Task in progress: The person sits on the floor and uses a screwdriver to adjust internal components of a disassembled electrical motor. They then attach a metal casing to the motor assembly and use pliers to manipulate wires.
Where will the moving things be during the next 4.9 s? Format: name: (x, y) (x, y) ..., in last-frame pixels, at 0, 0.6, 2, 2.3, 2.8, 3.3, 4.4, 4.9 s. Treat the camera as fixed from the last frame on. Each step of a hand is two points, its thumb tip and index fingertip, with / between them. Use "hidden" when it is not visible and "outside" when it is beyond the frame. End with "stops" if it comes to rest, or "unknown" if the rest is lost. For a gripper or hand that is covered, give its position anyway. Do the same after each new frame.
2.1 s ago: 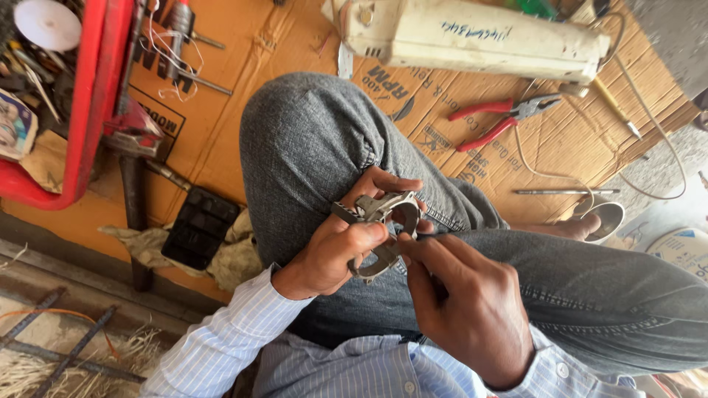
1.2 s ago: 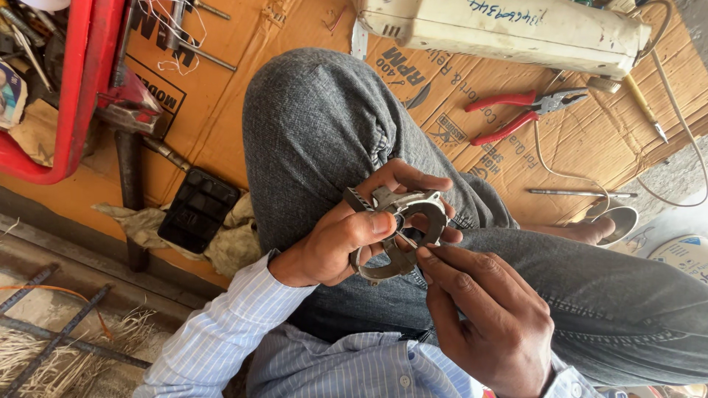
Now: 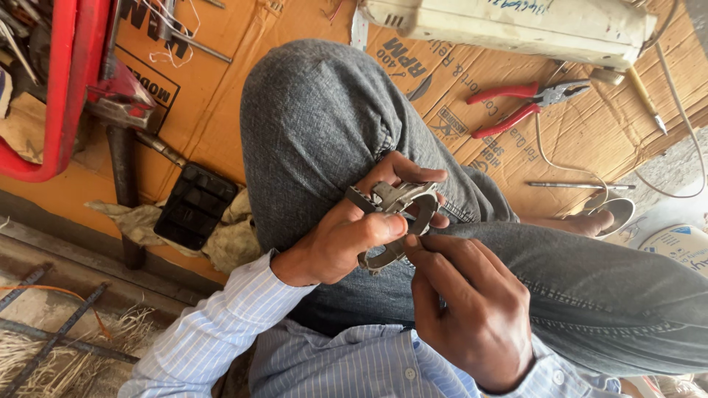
grey metal motor end casing: (399, 221) (394, 223) (396, 232) (397, 230) (399, 231) (398, 232) (404, 229) (398, 237)
left hand: (394, 226)/(436, 177) (384, 217)/(430, 175) (385, 204)/(445, 184) (385, 203)/(444, 183) (384, 205)/(446, 185) (382, 208)/(443, 189) (404, 218)/(441, 191) (390, 199)/(438, 181)
right hand: (424, 266)/(411, 246) (422, 263)/(412, 244) (434, 270)/(422, 252) (435, 274)/(426, 252) (433, 275)/(422, 249) (434, 277)/(422, 248) (424, 264)/(414, 248) (432, 267)/(428, 245)

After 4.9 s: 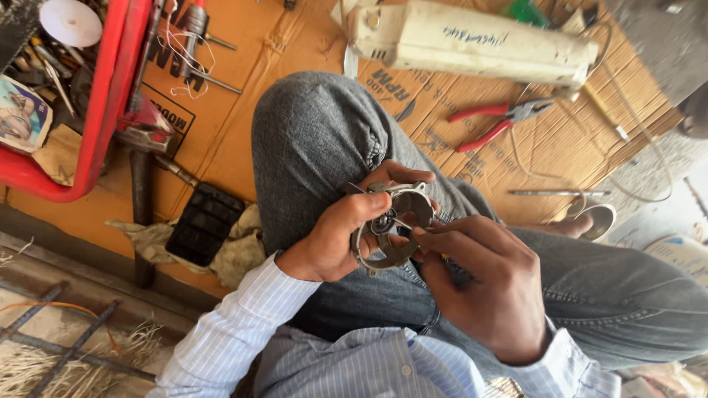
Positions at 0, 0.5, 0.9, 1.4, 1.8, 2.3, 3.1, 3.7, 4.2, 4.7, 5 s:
yellow-handled screwdriver: (427, 232) (430, 247) (420, 246) (398, 276) (437, 264) (417, 266) (429, 247) (432, 218) (426, 274) (425, 273) (416, 261)
left hand: (384, 192)/(427, 176) (375, 189)/(426, 181) (386, 199)/(429, 187) (386, 206)/(426, 181) (366, 183)/(421, 174) (360, 175)/(425, 176) (371, 178)/(429, 185) (359, 173)/(425, 179) (351, 173)/(421, 171) (349, 171)/(423, 170) (362, 166)/(421, 165)
right hand: (424, 252)/(419, 231) (429, 263)/(417, 237) (427, 262)/(421, 247) (393, 298)/(375, 266) (444, 281)/(452, 287) (415, 282)/(434, 283) (414, 249)/(463, 225) (431, 214)/(477, 163) (420, 289)/(465, 313) (416, 283)/(449, 310) (404, 267)/(436, 287)

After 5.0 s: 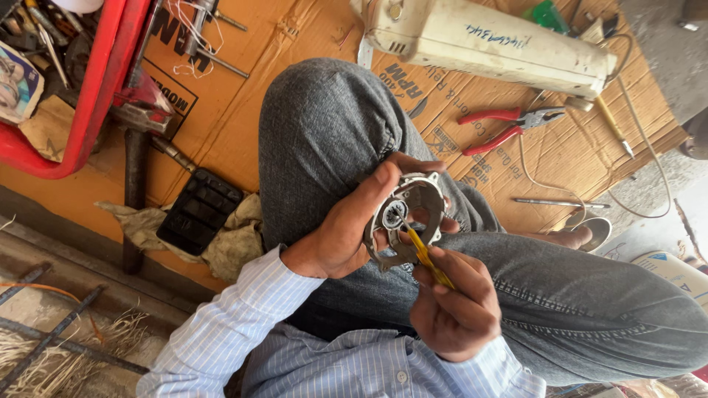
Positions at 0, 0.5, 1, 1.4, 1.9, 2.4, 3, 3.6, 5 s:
yellow-handled screwdriver: (428, 261) (444, 292) (455, 257) (444, 247) (444, 249) (445, 249) (443, 237) (437, 241) (456, 255)
thin dark metal strip: hidden hidden (368, 187) (367, 182) (370, 180) (371, 181) (379, 191) (380, 199) (373, 197)
left hand: (382, 163)/(438, 166) (371, 158)/(433, 162) (377, 183)/(450, 171) (380, 176)/(450, 170) (382, 173)/(450, 170) (380, 173)/(449, 170) (403, 177)/(451, 172) (412, 188)/(446, 179) (406, 189)/(451, 185)
right hand: (414, 267)/(448, 288) (441, 311)/(472, 332) (440, 267)/(448, 239) (437, 254)/(438, 232) (439, 254)/(438, 231) (440, 255)/(438, 231) (436, 248)/(437, 236) (436, 248)/(433, 240) (445, 256)/(446, 235)

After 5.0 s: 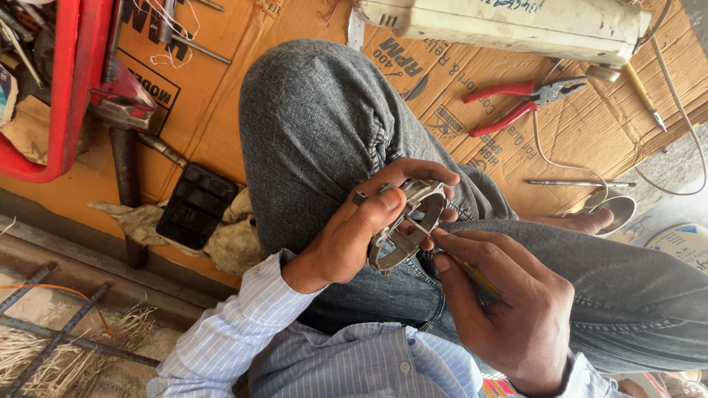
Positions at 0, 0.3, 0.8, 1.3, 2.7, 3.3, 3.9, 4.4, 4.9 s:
grey metal motor end casing: (406, 223) (406, 224) (406, 225) (407, 224) (398, 225) (395, 231) (392, 228) (384, 218) (383, 226)
yellow-handled screwdriver: (454, 258) (451, 257) (451, 258) (450, 253) (451, 266) (461, 247) (437, 225) (398, 236) (401, 266)
left hand: (394, 191)/(447, 181) (395, 192)/(446, 180) (393, 194)/(446, 181) (402, 200)/(445, 183) (382, 179)/(436, 180) (385, 193)/(437, 189) (388, 185)/(433, 179) (366, 169)/(420, 172) (366, 176)/(421, 176)
right hand: (441, 258)/(442, 237) (439, 258)/(439, 238) (441, 259)/(439, 239) (439, 253)/(434, 235) (438, 270)/(443, 249) (443, 258)/(467, 235) (430, 238)/(431, 210) (405, 253)/(403, 240) (417, 298)/(399, 284)

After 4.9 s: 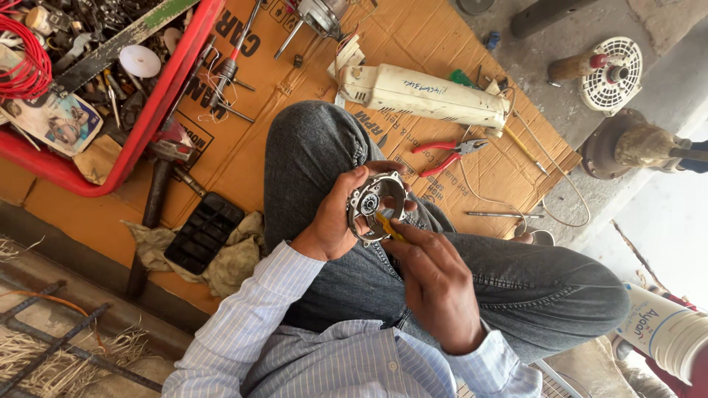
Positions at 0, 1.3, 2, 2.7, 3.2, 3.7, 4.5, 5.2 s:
grey metal motor end casing: (376, 207) (383, 204) (388, 201) (390, 201) (392, 200) (387, 196) (383, 204) (383, 201)
yellow-handled screwdriver: (392, 229) (429, 225) (403, 232) (401, 233) (402, 233) (405, 222) (420, 233) (407, 218)
left hand: (364, 167)/(403, 168) (362, 156)/(407, 165) (364, 158)/(406, 160) (365, 160)/(407, 160) (367, 160)/(409, 161) (367, 157)/(400, 158) (349, 156)/(405, 165) (358, 161)/(403, 166)
right hand: (404, 257)/(391, 240) (432, 239)/(443, 235) (402, 242)/(413, 255) (399, 244)/(414, 267) (395, 243)/(411, 265) (444, 231)/(421, 223) (418, 241)/(427, 230) (403, 228)/(413, 218)

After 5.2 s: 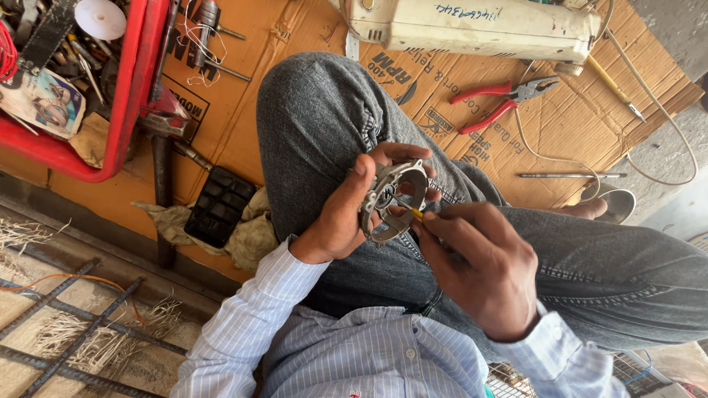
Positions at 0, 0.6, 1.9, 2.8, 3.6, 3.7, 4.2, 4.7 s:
yellow-handled screwdriver: (425, 220) (434, 220) (443, 209) (441, 205) (423, 196) (422, 197) (417, 200) (482, 215)
left hand: (357, 159)/(423, 154) (357, 144)/(420, 151) (368, 140)/(428, 164) (373, 144)/(430, 164) (384, 146)/(429, 156) (382, 147)/(427, 157) (383, 145)/(424, 153) (368, 145)/(428, 162)
right hand: (422, 231)/(431, 221) (423, 225)/(433, 213) (440, 217)/(436, 194) (441, 218)/(436, 195) (423, 205)/(418, 193) (421, 206)/(418, 192) (413, 202)/(415, 201) (469, 226)/(481, 204)

